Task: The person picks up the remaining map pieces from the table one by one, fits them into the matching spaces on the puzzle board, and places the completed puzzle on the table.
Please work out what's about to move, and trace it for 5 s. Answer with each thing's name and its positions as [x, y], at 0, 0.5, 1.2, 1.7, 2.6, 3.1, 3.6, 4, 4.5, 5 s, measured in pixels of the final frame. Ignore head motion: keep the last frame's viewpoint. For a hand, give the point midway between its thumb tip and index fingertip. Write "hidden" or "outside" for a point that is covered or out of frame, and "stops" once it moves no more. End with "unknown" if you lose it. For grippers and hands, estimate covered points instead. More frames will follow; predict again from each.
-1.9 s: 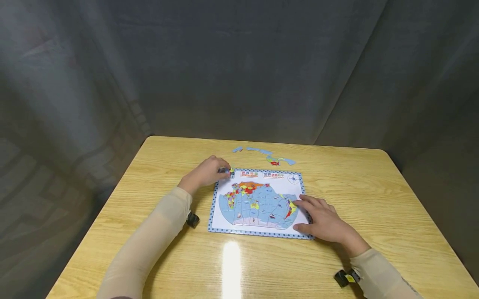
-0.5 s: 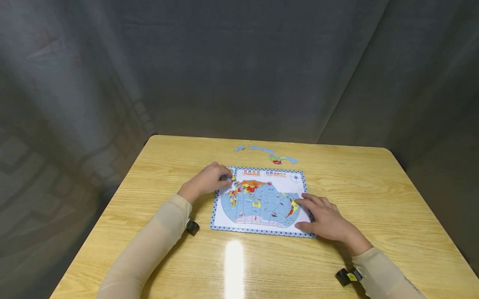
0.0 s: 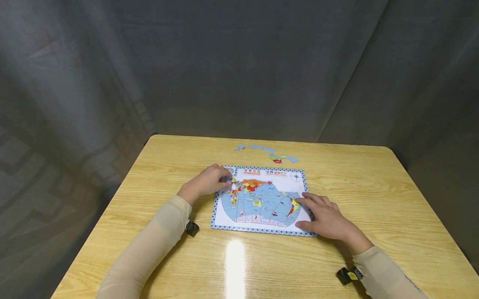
left hand: [234, 184] [233, 188] [232, 191] [232, 191] [233, 191] [233, 192] [233, 192] [237, 187] [244, 175] [246, 166]

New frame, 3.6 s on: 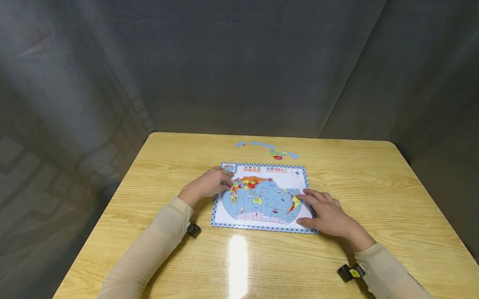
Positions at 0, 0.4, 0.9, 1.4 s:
left hand: [233, 189] [237, 184] [244, 172] [246, 164]

